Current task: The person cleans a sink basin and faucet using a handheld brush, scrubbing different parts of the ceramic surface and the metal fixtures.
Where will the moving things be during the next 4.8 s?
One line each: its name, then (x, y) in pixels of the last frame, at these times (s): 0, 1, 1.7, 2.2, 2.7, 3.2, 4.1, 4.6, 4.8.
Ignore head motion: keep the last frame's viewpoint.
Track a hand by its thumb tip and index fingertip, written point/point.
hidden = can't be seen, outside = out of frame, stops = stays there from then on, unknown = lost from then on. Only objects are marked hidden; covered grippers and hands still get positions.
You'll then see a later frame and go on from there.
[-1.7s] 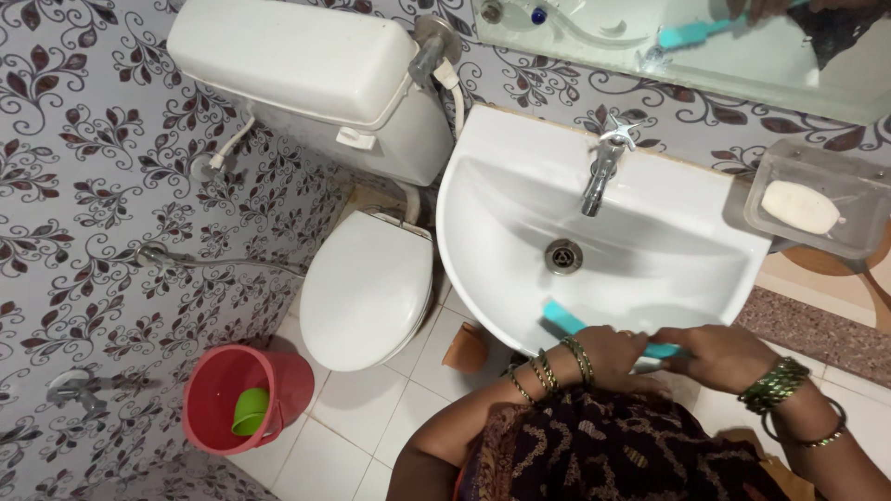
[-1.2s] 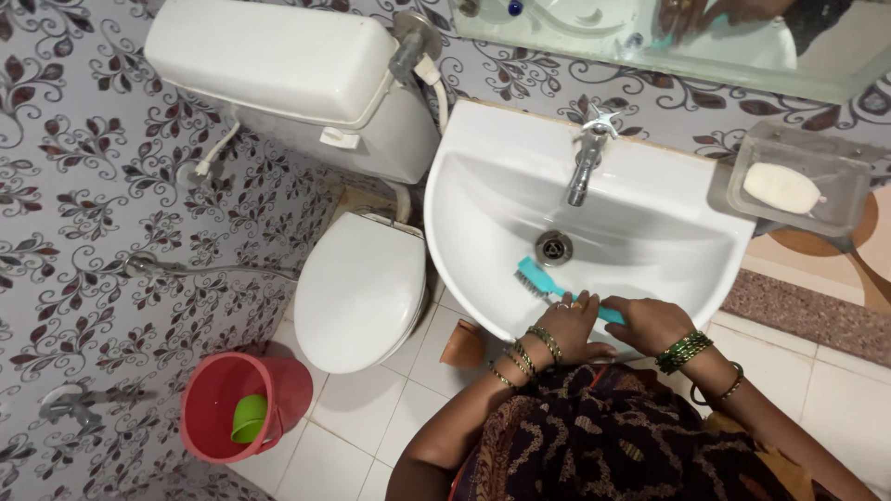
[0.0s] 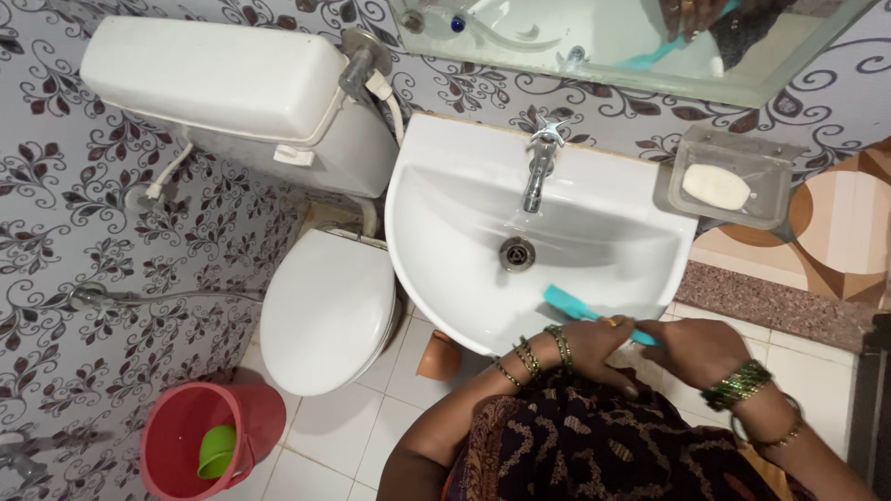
turquoise scrub brush: (601, 320) (647, 292) (600, 289) (649, 255) (576, 250) (577, 235) (554, 226) (526, 233) (523, 227)
left hand: (632, 396)/(632, 328) (680, 369)/(673, 290) (642, 354)/(626, 294) (680, 319)/(660, 252) (623, 299)/(593, 247) (634, 298)/(597, 243) (606, 280)/(575, 229) (578, 270)/(544, 227) (580, 262)/(543, 222)
right hand: (641, 357)/(634, 327) (696, 331)/(681, 307) (645, 320)/(633, 304) (682, 288)/(666, 264) (626, 269)/(611, 258) (629, 279)/(622, 262) (603, 266)/(600, 249) (569, 254)/(562, 238) (570, 254)/(563, 238)

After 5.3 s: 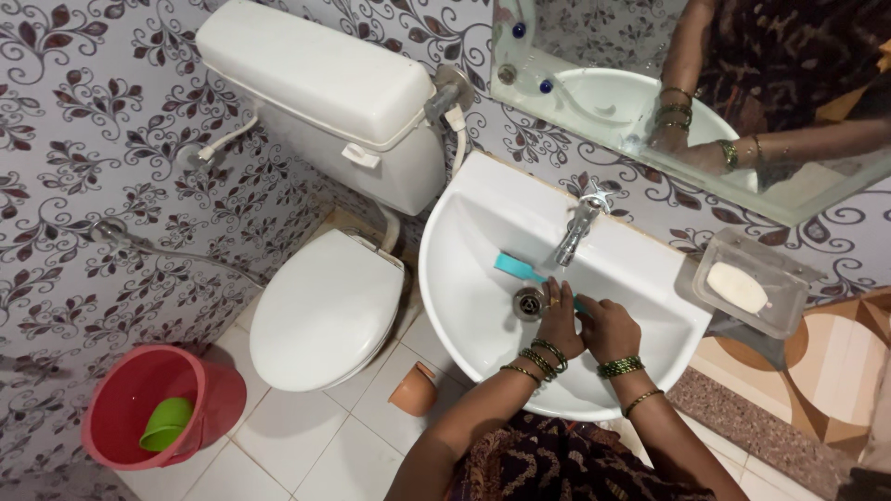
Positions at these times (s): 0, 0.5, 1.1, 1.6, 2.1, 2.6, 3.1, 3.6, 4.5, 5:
turquoise scrub brush: (542, 281) (521, 256) (515, 263) (510, 270) (500, 256) (524, 297) (503, 276) (510, 293) (510, 285) (500, 314)
left hand: (586, 327)/(560, 281) (574, 299)/(536, 260) (567, 308)/(533, 267) (558, 316)/(529, 272) (547, 302)/(513, 259) (578, 334)/(548, 311) (540, 311)/(518, 278) (549, 320)/(531, 303) (539, 320)/(524, 292) (542, 341)/(525, 310)
right hand: (581, 315)/(579, 297) (563, 293)/(563, 275) (557, 302)/(559, 287) (550, 304)/(548, 286) (550, 307)/(541, 281) (579, 310)/(574, 311) (549, 324)/(543, 299) (557, 319)/(552, 307) (544, 323)/(546, 304) (551, 337)/(547, 332)

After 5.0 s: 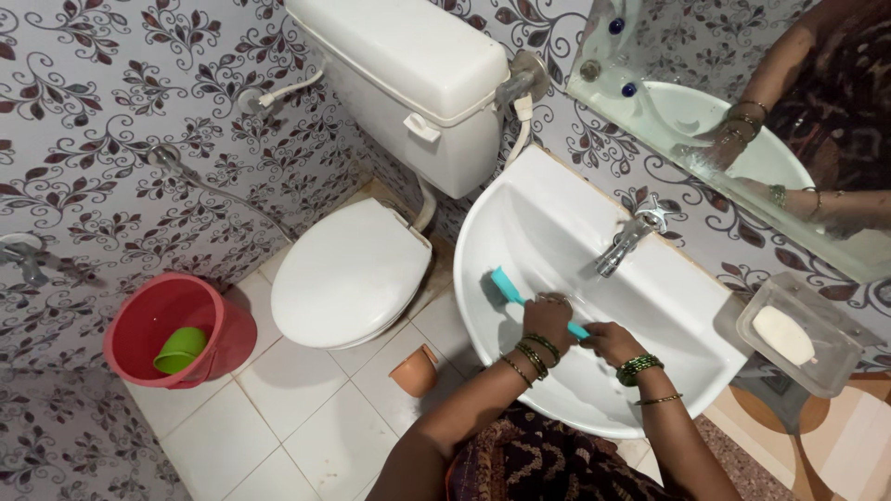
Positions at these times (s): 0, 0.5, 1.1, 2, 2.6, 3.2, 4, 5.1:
turquoise scrub brush: (535, 308) (540, 285) (538, 272) (554, 305) (566, 317) (563, 297) (556, 309) (551, 281)
left hand: (574, 342)/(562, 308) (561, 319)/(552, 301) (553, 304)/(551, 277) (580, 334)/(574, 318) (594, 352)/(584, 329) (584, 336)/(581, 298) (590, 337)/(579, 315) (574, 311)/(568, 292)
right hand: (582, 341)/(577, 335) (572, 336)/(571, 305) (563, 326)/(568, 294) (593, 355)/(589, 321) (596, 352)/(595, 340) (590, 337)/(596, 320) (589, 340)/(590, 334) (583, 318)/(577, 296)

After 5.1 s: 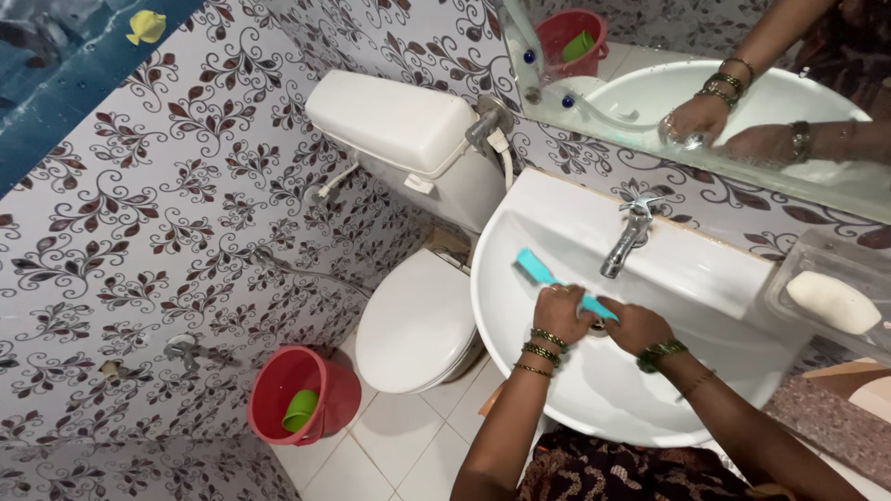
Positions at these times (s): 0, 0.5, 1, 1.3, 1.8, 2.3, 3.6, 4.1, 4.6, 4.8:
turquoise scrub brush: (565, 291) (569, 288) (545, 271) (559, 280) (553, 275) (553, 302) (552, 290) (574, 338) (580, 313) (577, 327)
left hand: (593, 317)/(584, 298) (596, 316)/(587, 291) (574, 300)/(561, 270) (584, 312)/(577, 283) (578, 304)/(568, 274) (588, 321)/(572, 308) (582, 324)/(566, 288) (619, 357)/(596, 342) (606, 349)/(598, 315) (619, 353)/(600, 332)
right hand: (607, 321)/(599, 300) (604, 316)/(601, 301) (589, 314)/(579, 282) (596, 316)/(591, 295) (590, 314)/(584, 287) (597, 320)/(589, 304) (589, 324)/(581, 301) (631, 347)/(619, 343) (616, 339)/(608, 320) (620, 344)/(618, 333)

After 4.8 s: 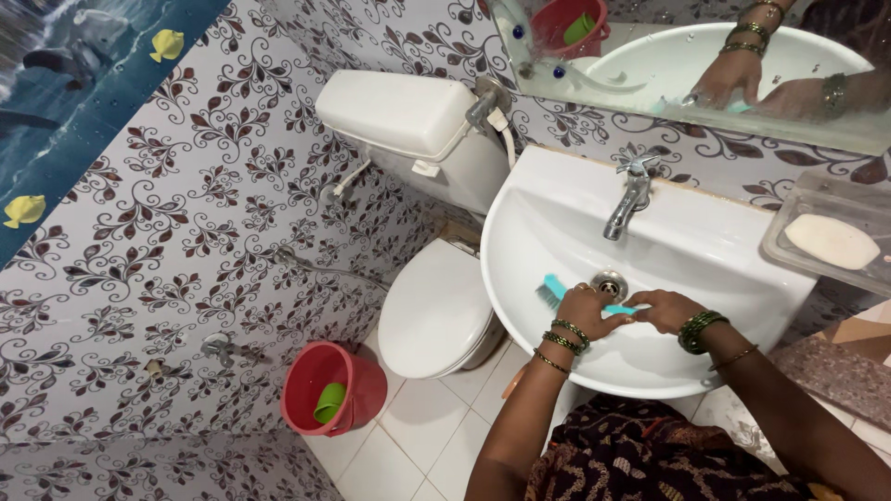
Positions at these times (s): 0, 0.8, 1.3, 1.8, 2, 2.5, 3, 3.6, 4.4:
turquoise scrub brush: (588, 302) (589, 299) (591, 312) (594, 309) (611, 330) (643, 331) (663, 328) (686, 337) (729, 340)
left hand: (630, 323)/(610, 305) (625, 324)/(610, 301) (632, 329)/(613, 311) (631, 329)/(612, 316) (651, 349)/(637, 330) (668, 368)/(667, 348) (680, 368)/(688, 333) (684, 382)/(700, 346) (737, 405)/(744, 349)
right hand: (632, 315)/(630, 305) (633, 314)/(627, 304) (640, 320)/(635, 321) (644, 319)/(636, 317) (664, 336)/(659, 339) (678, 361)/(676, 356) (678, 368)/(688, 359) (714, 366)/(727, 385) (751, 386)/(765, 379)

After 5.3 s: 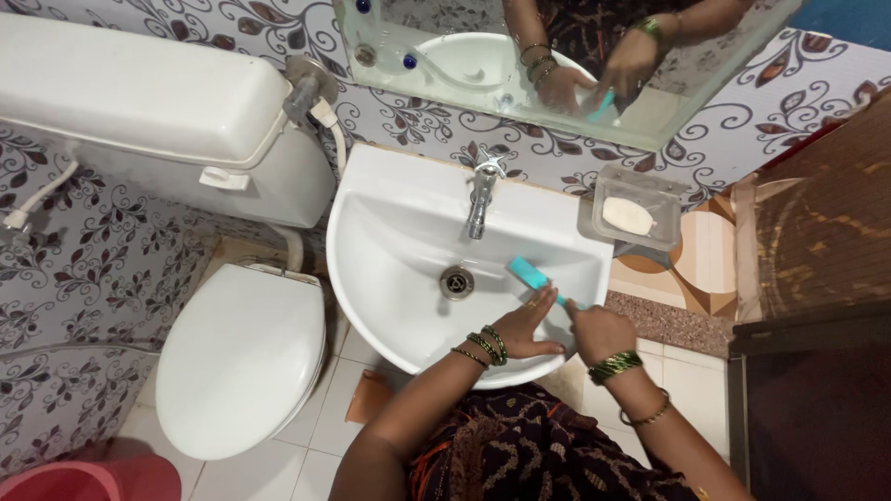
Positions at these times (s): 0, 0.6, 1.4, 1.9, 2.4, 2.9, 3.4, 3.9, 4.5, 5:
turquoise scrub brush: (551, 291) (575, 295) (556, 277) (575, 277) (531, 272) (535, 270) (498, 256) (504, 273) (455, 255) (463, 261)
left hand: (562, 352)/(551, 289) (586, 355)/(583, 300) (575, 314)/(560, 283) (587, 321)/(581, 285) (549, 289)/(534, 269) (555, 293)/(539, 270) (521, 276)/(510, 253) (528, 291)/(518, 272) (486, 274)/(467, 252) (487, 282)/(477, 259)
right hand: (574, 324)/(569, 305) (623, 322)/(603, 305) (591, 293)/(576, 283) (626, 306)/(611, 294) (570, 295)/(562, 283) (571, 303)/(567, 287) (539, 284)/(531, 269) (541, 294)/(536, 284) (497, 286)/(492, 270) (503, 289)/(502, 277)

